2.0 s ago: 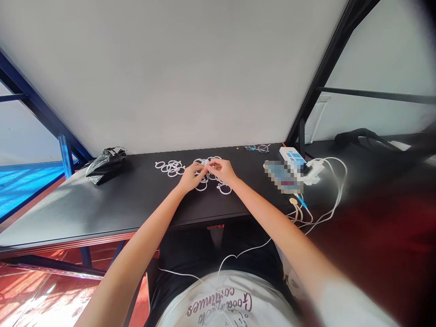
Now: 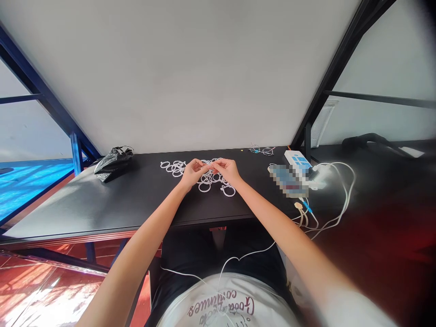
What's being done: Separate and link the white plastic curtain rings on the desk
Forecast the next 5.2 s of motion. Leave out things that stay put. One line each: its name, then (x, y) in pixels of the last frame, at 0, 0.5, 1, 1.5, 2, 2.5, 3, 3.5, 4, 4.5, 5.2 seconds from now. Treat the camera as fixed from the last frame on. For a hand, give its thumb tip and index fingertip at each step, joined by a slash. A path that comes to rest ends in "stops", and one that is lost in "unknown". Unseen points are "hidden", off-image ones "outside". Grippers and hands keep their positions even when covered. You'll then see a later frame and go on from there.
white plastic curtain ring: (208, 167) (183, 166) hidden hidden hidden hidden hidden hidden hidden hidden hidden
white plastic curtain ring: hidden (200, 180) (200, 180) (202, 178) (206, 176) (207, 168) (207, 169) (209, 169) (208, 170) (206, 164) hidden
left hand: (210, 166)/(203, 167) (192, 165)/(190, 164) (195, 170)/(197, 167) (203, 177)/(204, 178) (208, 177)/(208, 176) (208, 164)/(206, 165) (207, 165)/(205, 166) (211, 165)/(209, 167) (210, 166)/(207, 173) (209, 163)/(204, 167) (198, 173)/(200, 174)
right hand: (211, 164)/(211, 166) (218, 156)/(217, 162) (217, 157)/(217, 163) (216, 159)/(216, 164) (214, 161)/(215, 164) (211, 165)/(213, 165) (208, 174)/(207, 167) (208, 170)/(210, 171) (208, 171)/(210, 172) (212, 160)/(213, 162) (213, 160)/(211, 163)

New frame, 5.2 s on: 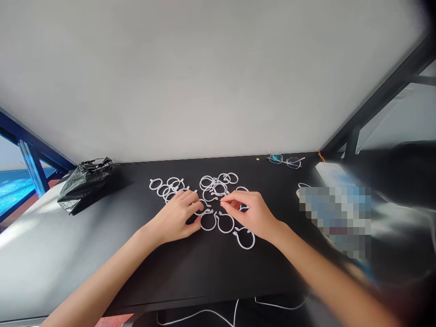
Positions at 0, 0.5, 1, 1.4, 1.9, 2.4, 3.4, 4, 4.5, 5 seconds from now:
white plastic curtain ring: (208, 221) (208, 221) (207, 226) (209, 227) (207, 226) (206, 220) (193, 203) (184, 193) (185, 189) (185, 189)
white plastic curtain ring: (202, 206) (202, 206) (202, 206) (202, 206) (202, 206) (202, 206) (202, 206) (202, 206) (205, 208) (214, 220)
left hand: (200, 214)/(203, 213) (203, 215)/(206, 216) (202, 215)/(207, 217) (202, 219)/(204, 221) (206, 216)/(208, 216) (213, 236)/(215, 215) (199, 209)/(199, 199) (189, 198)/(189, 186) (203, 214)/(206, 217) (208, 223)/(209, 229)
right hand: (224, 203)/(220, 208) (226, 206)/(222, 209) (218, 216)/(214, 212) (215, 222)/(212, 219) (217, 223)/(212, 223) (218, 220)/(215, 220) (221, 213)/(215, 210) (227, 206)/(219, 206) (226, 208)/(218, 207) (218, 213)/(216, 213)

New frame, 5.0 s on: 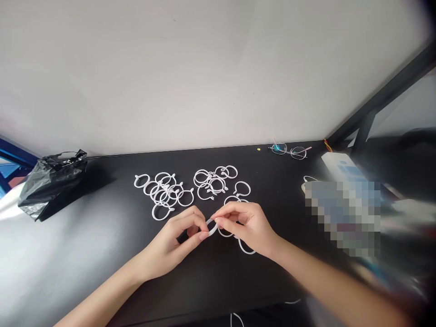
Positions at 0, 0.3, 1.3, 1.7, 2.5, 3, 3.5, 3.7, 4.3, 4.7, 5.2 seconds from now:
white plastic curtain ring: (211, 227) (209, 228) (203, 233) (203, 233) (172, 201) (170, 201) hidden hidden hidden hidden hidden
white plastic curtain ring: (205, 192) (205, 192) (205, 192) (205, 192) (205, 192) (205, 192) (205, 192) (206, 193) (205, 211) (206, 209) (211, 215)
left hand: (204, 232)/(205, 240) (210, 238)/(214, 214) (212, 250)/(212, 222) (211, 249)/(212, 222) (183, 205)/(179, 193) (179, 201)/(180, 185) (200, 223)/(210, 220) (199, 220)/(208, 207) (198, 220)/(204, 225) (196, 221)/(203, 228) (201, 226)/(207, 235)
right hand: (217, 222)/(213, 221) (218, 227)/(214, 221) (219, 239)/(212, 235) (221, 237)/(212, 235) (224, 227)/(213, 227) (225, 224)/(214, 224) (224, 225)/(214, 227) (224, 226)/(215, 228) (223, 223)/(215, 226) (222, 217)/(213, 208) (218, 227)/(210, 222)

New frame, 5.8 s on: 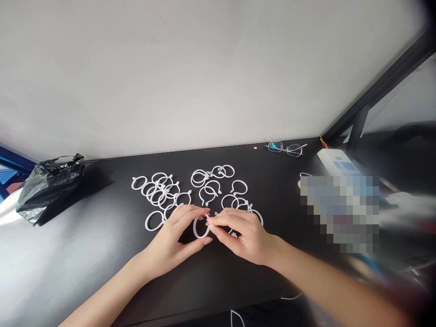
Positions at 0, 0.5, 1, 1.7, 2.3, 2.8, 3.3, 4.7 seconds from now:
white plastic curtain ring: (201, 227) (197, 227) (197, 228) (196, 227) (193, 216) stops
white plastic curtain ring: hidden hidden hidden hidden (224, 225) (212, 213) (209, 212) (209, 210)
left hand: (206, 235)/(209, 214) (205, 239)/(204, 216) (205, 236)/(206, 220) (204, 232)/(204, 217) (201, 220)/(198, 208) (201, 221)/(198, 208) (200, 220)/(200, 209) (196, 218)/(202, 209)
right hand: (216, 229)/(206, 226) (215, 227)/(205, 224) (216, 227)/(208, 228) (217, 225)/(211, 225) (209, 244)/(233, 250) (210, 233)/(217, 241) (213, 231)/(209, 236) (219, 233)/(215, 244)

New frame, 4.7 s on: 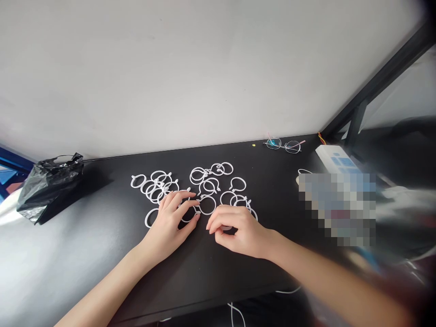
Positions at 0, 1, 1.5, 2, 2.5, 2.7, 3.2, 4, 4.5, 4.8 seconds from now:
white plastic curtain ring: (226, 228) (208, 216) (208, 215) (206, 221) (207, 224) (206, 223) (206, 218) (205, 211) stops
left hand: (195, 214)/(201, 205) (200, 223)/(204, 227) (199, 222)/(203, 227) (202, 228)/(202, 227) (199, 225)/(199, 223) (198, 223)/(199, 222) (196, 220)/(197, 218) (193, 216)/(195, 211) stops
right hand: (218, 227)/(214, 238) (211, 224)/(208, 218) (212, 217)/(207, 220) (212, 223)/(207, 221) (211, 226)/(208, 225) (213, 225)/(207, 224) (211, 223)/(208, 225) (211, 217)/(207, 221) (210, 220)/(207, 224) (211, 221)/(208, 223)

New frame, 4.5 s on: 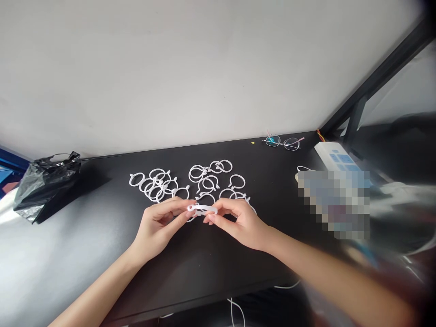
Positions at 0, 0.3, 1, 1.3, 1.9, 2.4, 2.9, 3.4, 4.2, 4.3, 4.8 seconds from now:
left hand: (192, 212)/(197, 205) (193, 213)/(196, 207) (192, 215)/(196, 209) (193, 216)/(197, 207) (195, 219)/(197, 210) (192, 212)/(195, 211) (193, 213)/(196, 218) (196, 218)/(197, 226) (196, 220)/(197, 230) (196, 220)/(197, 230) (193, 214)/(195, 220)
right hand: (209, 217)/(206, 221) (210, 218)/(207, 220) (208, 219)/(208, 222) (209, 219)/(207, 221) (209, 217)/(206, 217) (209, 220)/(207, 198) (209, 218)/(207, 196) (207, 223)/(205, 203) (207, 223)/(205, 206) (207, 224)/(205, 207) (207, 225)/(206, 197)

